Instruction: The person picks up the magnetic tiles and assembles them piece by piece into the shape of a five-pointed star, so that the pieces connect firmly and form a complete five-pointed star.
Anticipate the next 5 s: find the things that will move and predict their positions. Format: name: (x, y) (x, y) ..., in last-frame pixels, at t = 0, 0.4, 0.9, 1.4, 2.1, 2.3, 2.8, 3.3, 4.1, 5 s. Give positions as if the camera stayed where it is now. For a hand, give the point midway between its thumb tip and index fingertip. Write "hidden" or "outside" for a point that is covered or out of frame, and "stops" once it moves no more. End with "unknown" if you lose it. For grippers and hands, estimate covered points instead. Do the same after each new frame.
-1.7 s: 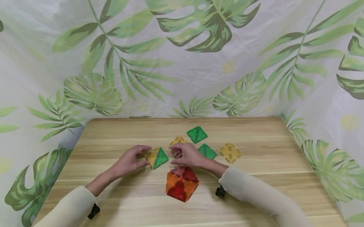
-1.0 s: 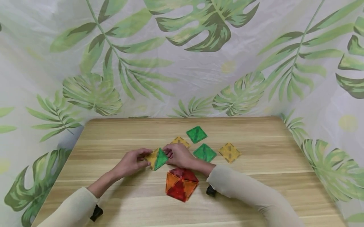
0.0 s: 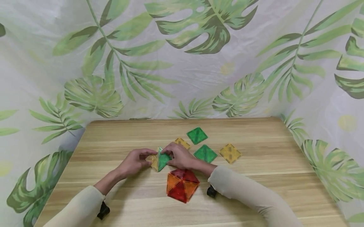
yellow and green triangle tile pair: (158, 160) (161, 159) (170, 159) (177, 163) (178, 165) (178, 166) (176, 166) (178, 166) (167, 171) (163, 178)
left hand: (148, 158) (150, 156) (158, 157) (165, 162) (166, 165) (166, 167) (163, 162) (172, 159) (157, 167) (154, 167)
right hand: (158, 157) (160, 155) (169, 154) (177, 157) (176, 161) (175, 162) (177, 164) (179, 179) (179, 176) (176, 167)

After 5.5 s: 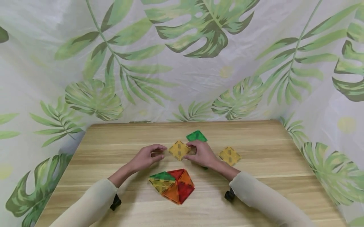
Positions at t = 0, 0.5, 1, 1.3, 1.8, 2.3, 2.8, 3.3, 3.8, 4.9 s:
yellow triangle tile pair: (179, 150) (179, 150) (179, 150) (179, 150) (178, 152) (177, 153) (175, 156) (175, 162) (176, 164) (176, 166)
left hand: (159, 152) (163, 147) (166, 148) (166, 149) (166, 149) (165, 150) (163, 154) (163, 160) (164, 163) (169, 156)
right hand: (179, 150) (176, 149) (176, 150) (175, 151) (174, 151) (175, 150) (174, 152) (173, 157) (173, 160) (176, 176)

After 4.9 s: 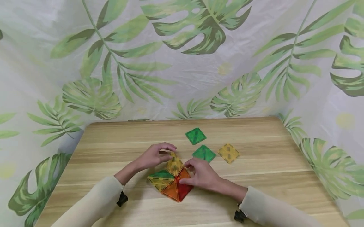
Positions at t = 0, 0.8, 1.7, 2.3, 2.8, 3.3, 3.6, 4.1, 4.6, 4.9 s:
red and orange pentagonal tile base: (178, 184) (178, 183) (178, 173) stops
yellow and green triangle tile pair: (160, 180) (160, 181) (170, 188) stops
yellow triangle tile pair: (175, 164) (173, 164) (161, 174) stops
left hand: (168, 154) (167, 159) (150, 170) (161, 148) (168, 138) (176, 135) (178, 135) stops
right hand: (175, 173) (173, 178) (173, 167) (180, 151) (191, 138) (193, 137) (191, 138) (190, 138) stops

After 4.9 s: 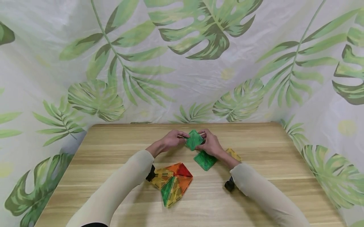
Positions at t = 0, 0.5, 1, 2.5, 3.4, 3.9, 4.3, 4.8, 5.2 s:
green triangle tile pair: (194, 140) (191, 138) (184, 142) (172, 159) (171, 164) stops
left hand: (181, 138) (178, 137) (171, 141) (160, 160) (158, 156) (174, 149) (187, 150) (192, 154) (191, 156)
right hand: (190, 139) (188, 137) (183, 139) (170, 156) (172, 157) (187, 153) (197, 155) (202, 157) (200, 159)

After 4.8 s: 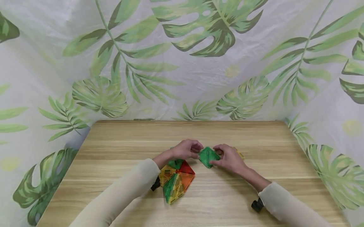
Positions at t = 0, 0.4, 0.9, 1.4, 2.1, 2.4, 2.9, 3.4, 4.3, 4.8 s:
green triangle tile pair: (208, 157) (208, 156) (207, 157) (207, 158) (201, 158) (197, 160) (192, 164) (191, 164) stops
left hand: (194, 152) (194, 153) (194, 154) (194, 154) (191, 151) (188, 152) (186, 154) (185, 154) (185, 156) (179, 153)
right hand: (204, 155) (203, 157) (202, 157) (201, 157) (201, 156) (198, 157) (194, 162) (192, 164) (190, 166) (186, 170)

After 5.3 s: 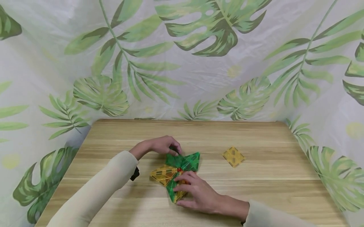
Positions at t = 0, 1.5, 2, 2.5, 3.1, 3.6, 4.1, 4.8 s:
red and orange pentagonal tile base: (181, 172) (190, 163) stops
yellow and green triangle tile pair: (175, 188) (199, 170) stops
yellow triangle tile pair: (163, 175) (190, 183) stops
green triangle tile pair: (173, 160) (173, 178) stops
green triangle tile pair: (191, 162) (180, 157) (174, 156) stops
left hand: (173, 154) (164, 172) (177, 160) (202, 148) (212, 151) (216, 155) stops
right hand: (169, 195) (198, 169) (211, 157) (229, 152) (230, 156) (226, 158) (225, 156) (224, 154)

